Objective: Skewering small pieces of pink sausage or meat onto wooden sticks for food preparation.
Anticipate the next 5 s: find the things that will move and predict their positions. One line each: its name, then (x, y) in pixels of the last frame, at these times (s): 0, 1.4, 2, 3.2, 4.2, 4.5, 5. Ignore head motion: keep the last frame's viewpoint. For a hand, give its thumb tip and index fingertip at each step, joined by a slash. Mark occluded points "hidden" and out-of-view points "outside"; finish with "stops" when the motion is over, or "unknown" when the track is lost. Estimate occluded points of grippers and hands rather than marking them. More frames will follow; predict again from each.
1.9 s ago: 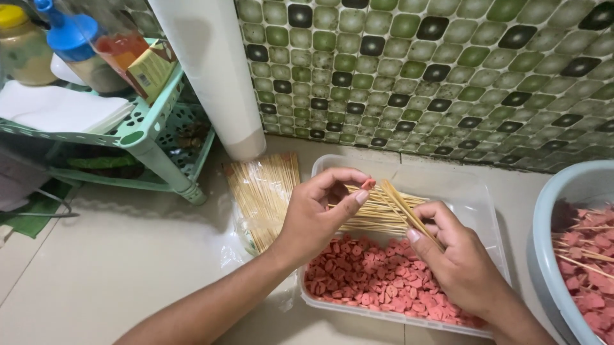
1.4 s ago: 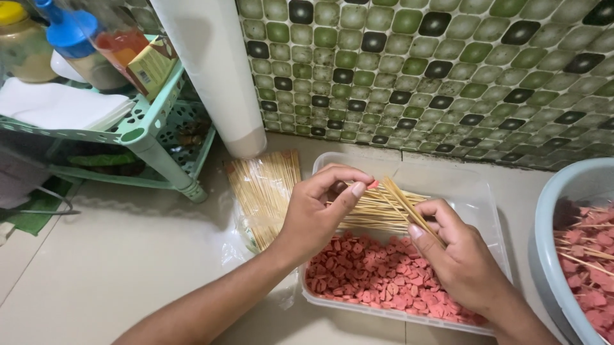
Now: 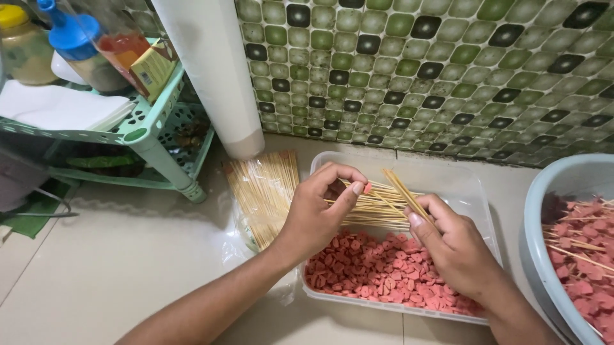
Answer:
bunch of wooden skewers: (410, 199) (361, 177) (359, 180) (385, 166) (392, 223) stops
left hand: (360, 186)/(366, 186) (413, 318)/(412, 299) (412, 318)/(404, 298) (400, 278)/(382, 277) (362, 265)/(377, 262) (360, 267)/(382, 261) (359, 264)/(368, 265)
right hand: (411, 217)/(397, 213) (374, 190)/(371, 193) (373, 190)/(369, 192) (391, 184)/(399, 196) (410, 245)/(400, 237) (408, 244)/(398, 234) (407, 241)/(395, 229)

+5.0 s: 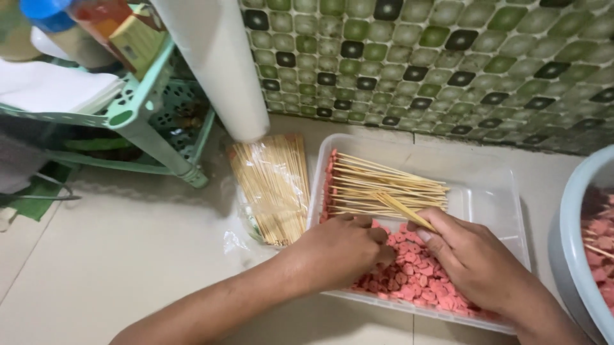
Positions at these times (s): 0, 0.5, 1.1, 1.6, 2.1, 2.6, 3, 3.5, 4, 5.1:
bunch of wooden skewers: (408, 213) (414, 212) (429, 215) (436, 213) (437, 212) (437, 211) (439, 211) (438, 211) (439, 209) (415, 172)
left hand: (368, 259)/(378, 259) (386, 261)/(389, 262) (384, 191)/(388, 186) (383, 189)/(386, 183) (380, 188)/(381, 179) (383, 194)/(380, 185) (381, 189)/(379, 182) (379, 187)/(388, 181) (381, 186)/(384, 186) (422, 323)/(403, 296)
right hand: (423, 236)/(409, 222) (431, 235)/(412, 206) (431, 232)/(431, 223) (436, 230)/(435, 222) (435, 229)/(428, 217) (434, 228)/(429, 220) (434, 227)/(431, 220) (434, 229)/(430, 220) (435, 224)/(429, 218) (418, 188)/(425, 206)

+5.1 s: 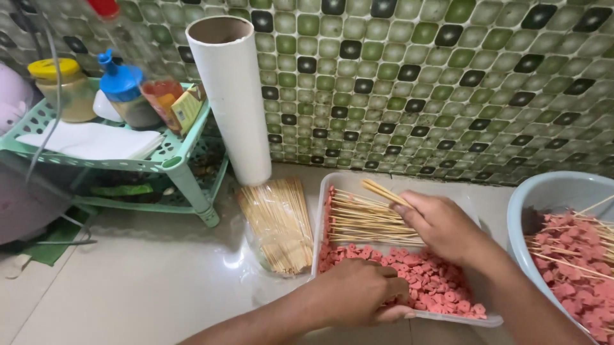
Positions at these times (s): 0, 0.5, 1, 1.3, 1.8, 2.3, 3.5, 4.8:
bunch of wooden skewers: (391, 196) (364, 193) (365, 193) (362, 195) (362, 191) (397, 188) (397, 236) (409, 225)
left hand: (412, 315)/(395, 299) (411, 310)/(401, 299) (412, 309)/(396, 295) (414, 311)/(398, 297) (412, 312)/(397, 299) (396, 277)/(396, 279) (341, 271)/(352, 271) (378, 270)/(380, 267)
right hand: (395, 209)/(402, 224) (376, 204)/(373, 210) (384, 202)/(367, 200) (385, 202)/(370, 203) (384, 201)/(369, 194) (401, 203)/(395, 210) (405, 248)/(393, 243) (412, 237)/(400, 238)

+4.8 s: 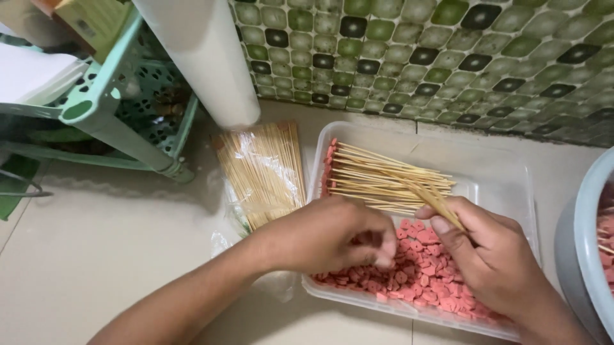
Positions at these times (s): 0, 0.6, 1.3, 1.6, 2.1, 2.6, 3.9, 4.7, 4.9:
bunch of wooden skewers: (436, 203) (439, 205) (445, 204) (445, 205) (441, 204) (438, 205) (445, 188) (388, 133) (382, 140)
left hand: (386, 268)/(390, 264) (385, 184)/(395, 170) (382, 184)/(393, 167) (382, 185)/(391, 167) (384, 190)/(391, 169) (391, 198)/(395, 180) (391, 217)/(401, 230) (428, 305)/(405, 298) (422, 302)/(406, 293)
right hand: (439, 221)/(421, 217) (432, 220)/(423, 221) (436, 218)/(430, 204) (434, 219)/(432, 209) (432, 218)/(432, 213) (431, 218)/(431, 213) (440, 206)/(431, 210) (404, 153)/(400, 153) (406, 161)/(393, 154)

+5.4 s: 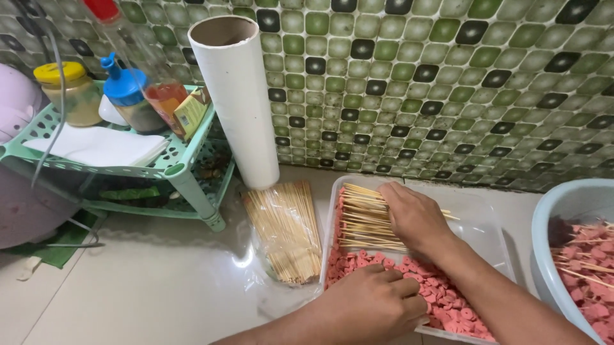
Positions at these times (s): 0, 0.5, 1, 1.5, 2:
bunch of wooden skewers: (376, 196) (372, 202) (392, 183) (411, 235) (411, 244)
left hand: (421, 311)/(406, 310) (426, 314)/(408, 309) (422, 313)/(408, 305) (368, 268)/(375, 268) (345, 264)/(366, 270)
right hand: (398, 207)/(385, 201) (398, 211)/(382, 203) (402, 197)/(401, 198) (417, 251)/(427, 257) (424, 261)/(416, 257)

